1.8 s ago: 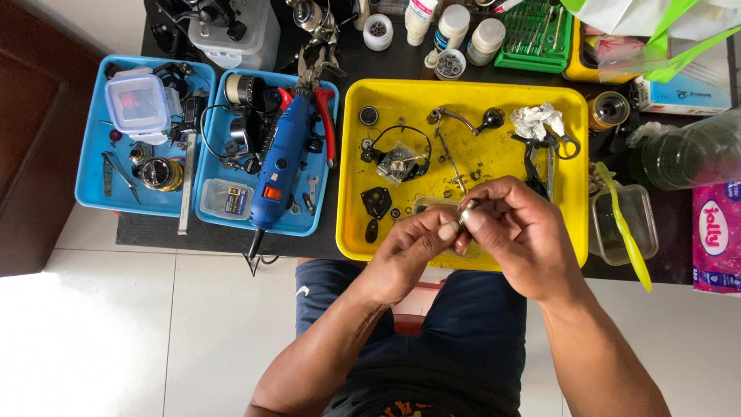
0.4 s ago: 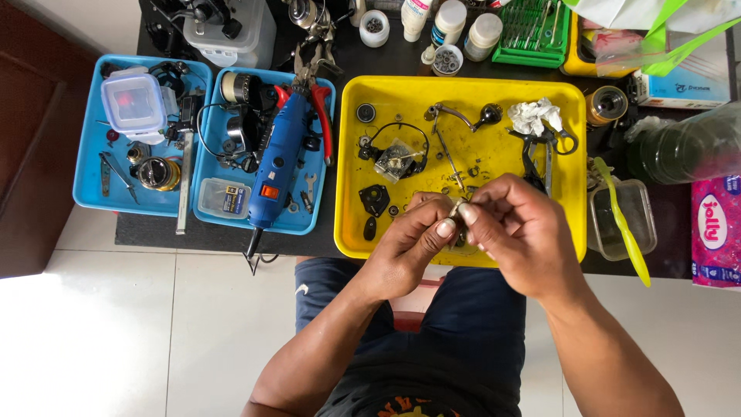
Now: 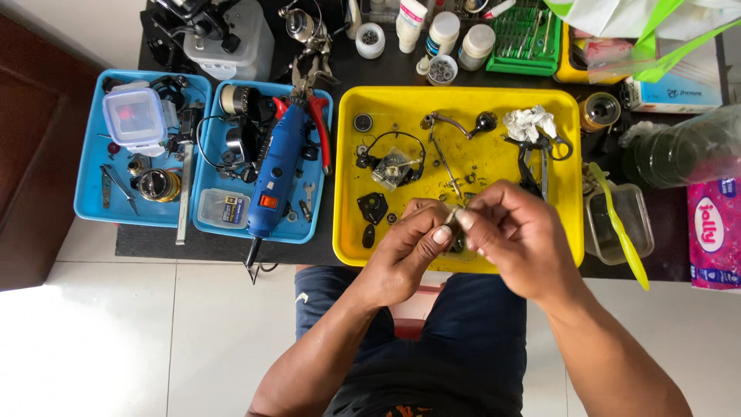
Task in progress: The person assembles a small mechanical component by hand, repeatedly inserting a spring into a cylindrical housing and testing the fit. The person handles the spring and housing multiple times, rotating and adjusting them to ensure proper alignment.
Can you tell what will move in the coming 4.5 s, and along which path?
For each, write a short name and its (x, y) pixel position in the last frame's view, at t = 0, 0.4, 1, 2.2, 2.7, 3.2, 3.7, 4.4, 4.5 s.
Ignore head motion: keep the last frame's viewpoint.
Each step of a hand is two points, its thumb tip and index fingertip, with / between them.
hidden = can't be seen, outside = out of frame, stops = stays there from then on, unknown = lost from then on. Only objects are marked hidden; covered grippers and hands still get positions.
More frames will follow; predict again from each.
small metal cylindrical housing: (453, 215) (455, 216) (447, 215) (451, 202) (449, 203) (448, 204) (456, 198) (437, 193) (430, 205)
left hand: (444, 229)/(442, 252) (448, 232)/(443, 253) (440, 228)/(433, 247) (443, 215)/(440, 226) (439, 216)/(437, 229) (438, 217)/(437, 229) (449, 213)/(446, 220) (434, 206)/(431, 206) (427, 218)/(423, 218)
right hand: (462, 220)/(467, 220) (461, 226)/(467, 227) (456, 219)/(459, 226) (456, 207)/(460, 218) (449, 217)/(450, 225) (445, 217)/(448, 226) (457, 204)/(459, 204) (482, 193)/(480, 194) (483, 213)/(480, 214)

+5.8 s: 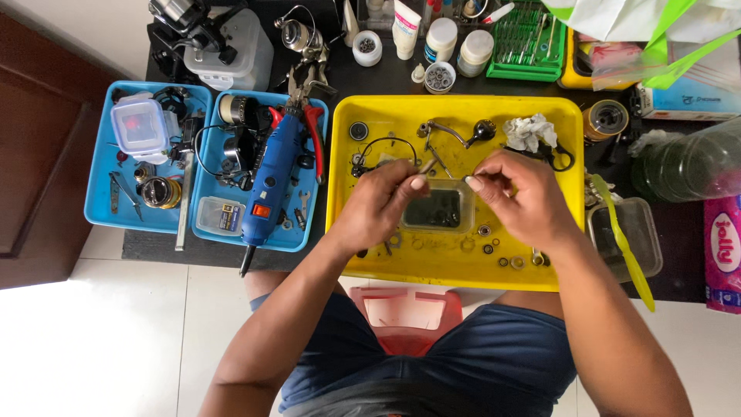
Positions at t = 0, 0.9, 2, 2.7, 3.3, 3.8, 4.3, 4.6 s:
small metal cylindrical housing: (427, 167) (443, 183) (439, 178) (441, 170) stops
left hand: (421, 180)/(422, 190) (439, 198)/(433, 198) (435, 189)/(431, 189) (432, 181)/(430, 182) (437, 181)/(431, 184) stops
right hand: (475, 178)/(473, 179) (449, 182)/(444, 175) (453, 172)/(442, 170) (457, 172)/(449, 168) (448, 180)/(447, 183) (457, 171)/(456, 178) (454, 180)/(452, 189) (447, 180)/(447, 190)

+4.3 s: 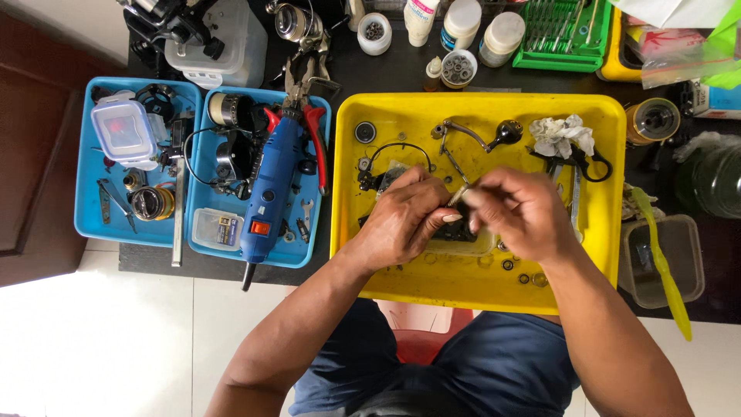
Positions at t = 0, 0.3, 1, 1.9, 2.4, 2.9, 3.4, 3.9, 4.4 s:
right hand: (474, 202)/(471, 211) (466, 203)/(466, 214) (464, 207)/(466, 216) (474, 201)/(475, 211) (464, 207)/(467, 217) (462, 208)/(464, 216) (464, 207)/(466, 214) (469, 200)/(470, 207) (488, 182)/(487, 188)

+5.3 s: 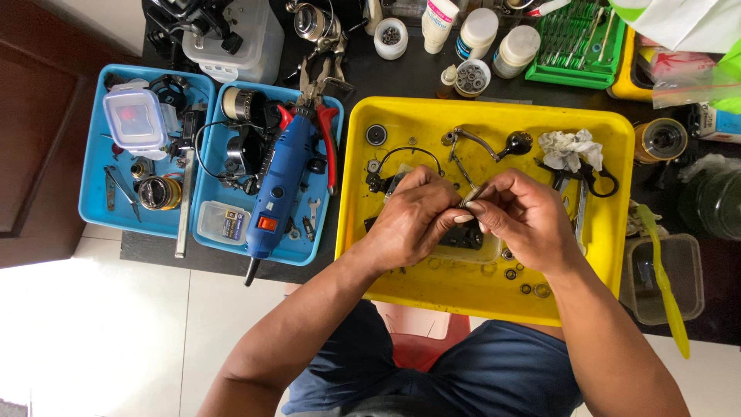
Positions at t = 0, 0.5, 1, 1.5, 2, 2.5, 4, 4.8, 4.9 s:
right hand: (473, 209)/(479, 202) (475, 205)/(476, 206) (479, 209)/(480, 212) (477, 216)/(477, 220) (478, 213)/(478, 218) (484, 212)/(485, 219) (487, 202)/(491, 209) (488, 207)/(487, 212) (479, 217)/(478, 223)

